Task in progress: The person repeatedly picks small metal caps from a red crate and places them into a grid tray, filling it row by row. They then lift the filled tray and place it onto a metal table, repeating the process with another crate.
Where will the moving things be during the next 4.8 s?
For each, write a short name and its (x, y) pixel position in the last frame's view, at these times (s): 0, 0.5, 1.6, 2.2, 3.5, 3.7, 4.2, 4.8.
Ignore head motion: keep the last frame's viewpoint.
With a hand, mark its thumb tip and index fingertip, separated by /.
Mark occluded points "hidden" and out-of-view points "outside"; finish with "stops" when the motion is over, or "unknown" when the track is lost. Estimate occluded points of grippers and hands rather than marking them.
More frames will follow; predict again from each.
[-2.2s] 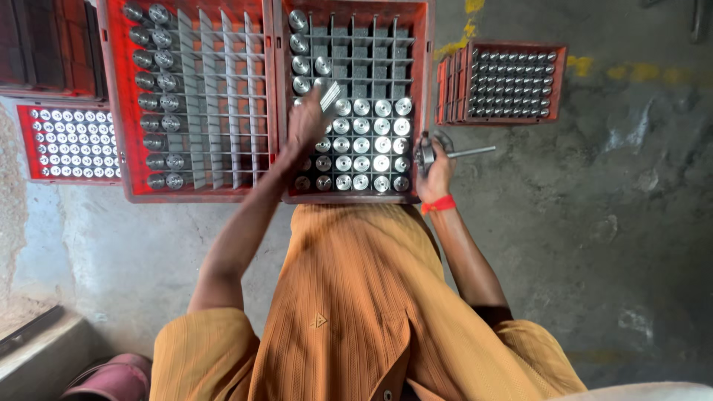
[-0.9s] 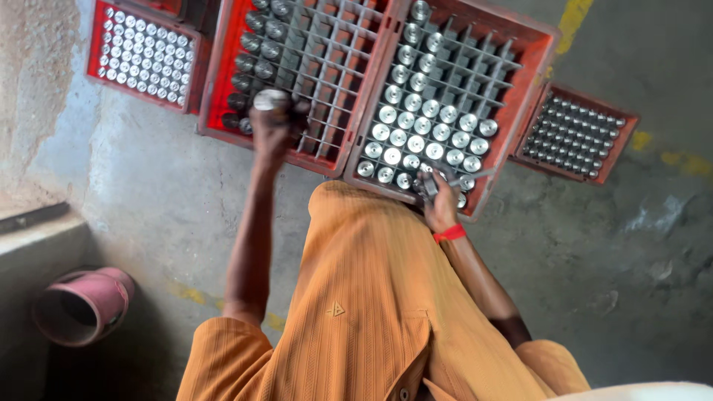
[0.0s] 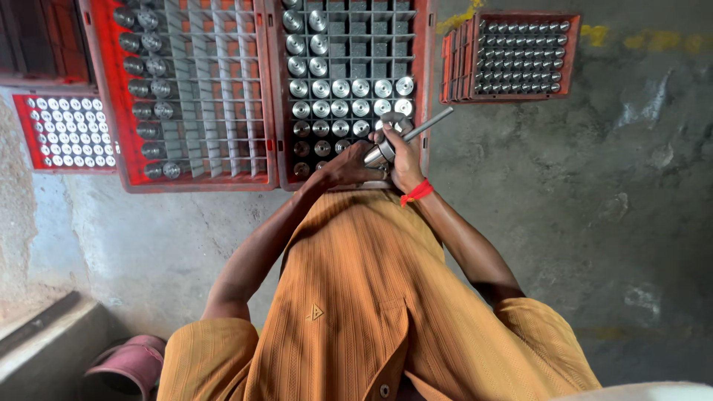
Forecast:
metal gauge tool with long rod: (391, 145) (444, 137) (410, 161) (373, 152) (407, 151) (409, 160) (380, 140) (442, 132)
silver metal cylinder: (374, 157) outside stops
silver metal cylinder: (172, 170) (172, 170) (148, 157) (360, 163) (341, 67) stops
silver metal cylinder: (152, 150) (152, 150) (152, 150) (152, 150) (152, 150) (140, 155) (353, 155) (356, 102)
left hand: (380, 177)/(364, 162) (309, 8)/outside (144, 167)/(132, 140) (372, 178)/(359, 162) (170, 146)/(152, 136) (155, 157)/(132, 150) (360, 167)/(350, 152) (362, 114)/(358, 93)
right hand: (386, 126)/(386, 120) (455, 116)/(458, 113) (407, 144)/(407, 140) (367, 129)/(367, 124) (408, 136)/(410, 130) (408, 144)/(409, 139) (380, 118)/(382, 114) (447, 116)/(449, 107)

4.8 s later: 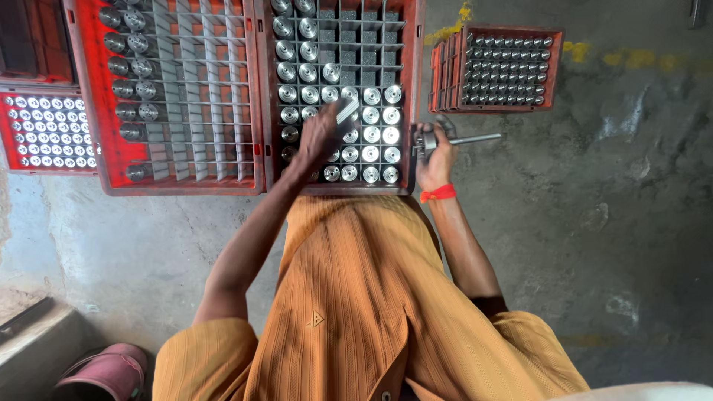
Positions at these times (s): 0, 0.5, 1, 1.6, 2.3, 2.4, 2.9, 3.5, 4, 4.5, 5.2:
metal gauge tool with long rod: (430, 140) (433, 157) (373, 159) (366, 148) (439, 138) (463, 135) (441, 159) (376, 154) (353, 147) (383, 154) (444, 156)
silver metal cylinder: (345, 109) (351, 74) stops
silver metal cylinder: (136, 173) (136, 173) (142, 171) (324, 155) (386, 150) (367, 116) (372, 75) stops
silver metal cylinder: (130, 133) (130, 133) (130, 133) (130, 133) (130, 133) (130, 133) (130, 133) (132, 132) (297, 147) (363, 166) (395, 74)
left hand: (351, 121)/(347, 100) (261, 126)/(261, 116) (156, 164)/(141, 168) (337, 159)/(326, 146) (388, 159)/(378, 147) (367, 118)/(364, 111) (313, 90)/(317, 85) (159, 133)/(129, 117) (318, 153)/(304, 135) (372, 184)/(362, 154) (282, 114)/(286, 99)
right hand: (435, 124)/(437, 116) (455, 141)/(442, 142) (379, 140)/(370, 146) (370, 127)/(369, 123) (447, 120)/(443, 115) (473, 114)/(468, 108) (453, 141)/(448, 136) (387, 131)/(381, 128) (359, 127)/(357, 122) (393, 129)/(385, 129) (470, 144)/(452, 142)

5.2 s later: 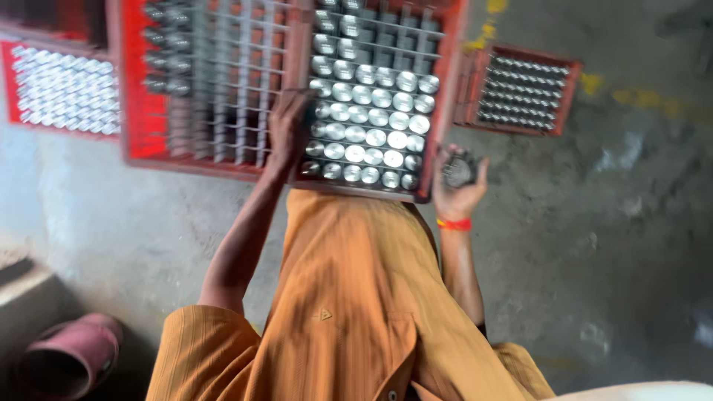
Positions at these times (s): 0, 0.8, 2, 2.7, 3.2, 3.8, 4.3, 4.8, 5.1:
metal gauge tool with long rod: (458, 169) (388, 172) (386, 177) (376, 168) (427, 154) (410, 165) (387, 169) (377, 165) (422, 148)
silver metal cylinder: (178, 86) (216, 118) (257, 114) (362, 175) (363, 51) stops
silver metal cylinder: (156, 84) (156, 84) (156, 84) (156, 84) (156, 84) (156, 84) (210, 111) (364, 171) (369, 145)
left hand: (307, 106)/(314, 92) (209, 97)/(196, 80) (285, 134)/(270, 109) (370, 192)/(361, 177) (364, 57)/(379, 38) (177, 84)/(150, 62) (229, 108)/(225, 105) (368, 186)/(364, 171) (381, 160)/(374, 132)
right hand: (486, 161)/(468, 157) (400, 154)/(388, 157) (398, 157)/(386, 160) (379, 144)/(367, 159) (443, 139)/(434, 140) (424, 150)/(410, 152) (391, 153)/(390, 149) (377, 140)/(376, 135) (428, 129)/(429, 121)

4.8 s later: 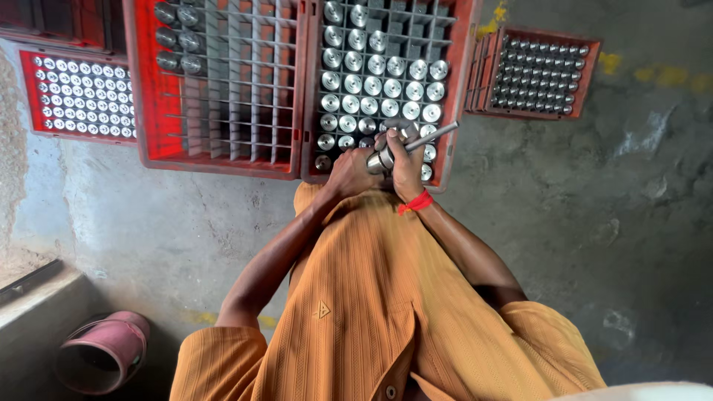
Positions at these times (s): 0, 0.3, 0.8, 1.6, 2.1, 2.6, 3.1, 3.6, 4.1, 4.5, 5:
metal gauge tool with long rod: (390, 156) (434, 137) (439, 150) (404, 165) (387, 149) (463, 145) (456, 162) (411, 159) (384, 147) (397, 157) (465, 154)
silver metal cylinder: (377, 163) (381, 136) (398, 44) stops
silver metal cylinder: (192, 63) (192, 63) (192, 63) (189, 79) (371, 159) (397, 79) (421, 46) stops
silver metal cylinder: (168, 61) (168, 61) (168, 61) (168, 61) (168, 61) (168, 61) (168, 61) (166, 63) (331, 133) (386, 162) (436, 51)
left hand: (382, 178)/(376, 163) (394, 151)/(386, 123) (370, 63)/(384, 42) (208, 86)/(189, 69) (376, 174)/(374, 152) (400, 91)/(397, 62) (309, 67)/(312, 48) (188, 67)/(163, 52) (350, 139)/(343, 129) (387, 179)/(379, 162) (428, 66)/(442, 33)
right hand: (389, 131)/(388, 126) (441, 118)/(441, 109) (448, 133)/(449, 126) (411, 142)/(404, 142) (389, 126)/(390, 121) (472, 126)/(477, 120) (478, 149)/(464, 147) (424, 139)/(412, 145) (387, 125)/(389, 119) (394, 133)/(395, 128) (474, 136)/(478, 132)

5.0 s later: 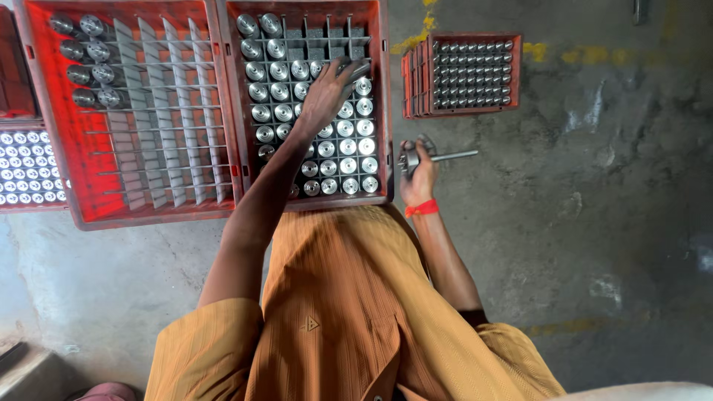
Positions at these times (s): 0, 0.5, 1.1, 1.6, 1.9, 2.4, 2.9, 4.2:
metal gauge tool with long rod: (413, 159) (413, 170) (371, 179) (340, 173) (363, 168) (395, 162) (388, 174) (347, 175)
silver metal cylinder: (109, 98) (110, 107) (111, 119) (326, 184) (343, 180) (289, 51) (298, 48) (298, 48)
silver metal cylinder: (85, 98) (85, 98) (85, 98) (85, 98) (85, 98) (85, 98) (85, 98) (338, 186)
left hand: (359, 83)/(364, 51) (156, 100)/(137, 81) (127, 121)/(118, 105) (337, 197)/(328, 181) (354, 199)/(346, 174) (294, 59)/(299, 36) (119, 95)/(79, 78) (347, 201)/(333, 191)
right hand: (418, 141)/(421, 136) (426, 149)/(413, 152) (379, 158)/(373, 157) (343, 147)/(332, 147) (371, 141)/(357, 142) (411, 140)/(398, 134) (403, 153)/(391, 151) (347, 155)/(336, 157)

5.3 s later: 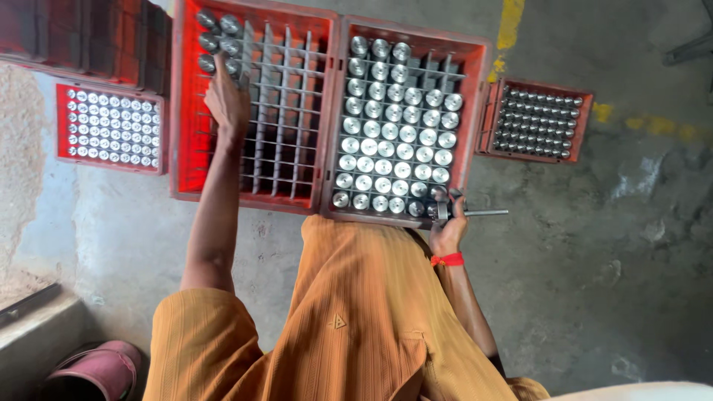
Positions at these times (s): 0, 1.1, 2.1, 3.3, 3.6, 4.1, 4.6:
metal gauge tool with long rod: (442, 211) (404, 194) (448, 202) (401, 187) (415, 194) (467, 196) (443, 207)
silver metal cylinder: (233, 67) (388, 201) (416, 76) stops
silver metal cylinder: (208, 62) (208, 62) (208, 62) (382, 197) (395, 202) (406, 55) (419, 58)
left hand: (251, 75)/(225, 45) (393, 213)/(388, 196) (340, 84)/(346, 73) (386, 209)/(382, 189) (402, 221)/(397, 201) (408, 67)/(421, 33) (241, 53)/(213, 23)
right hand: (464, 196)/(453, 190) (416, 169)/(403, 168) (473, 185)/(457, 177) (419, 162)/(403, 163) (424, 173)/(410, 174) (492, 182)/(478, 177) (469, 192)/(455, 186)

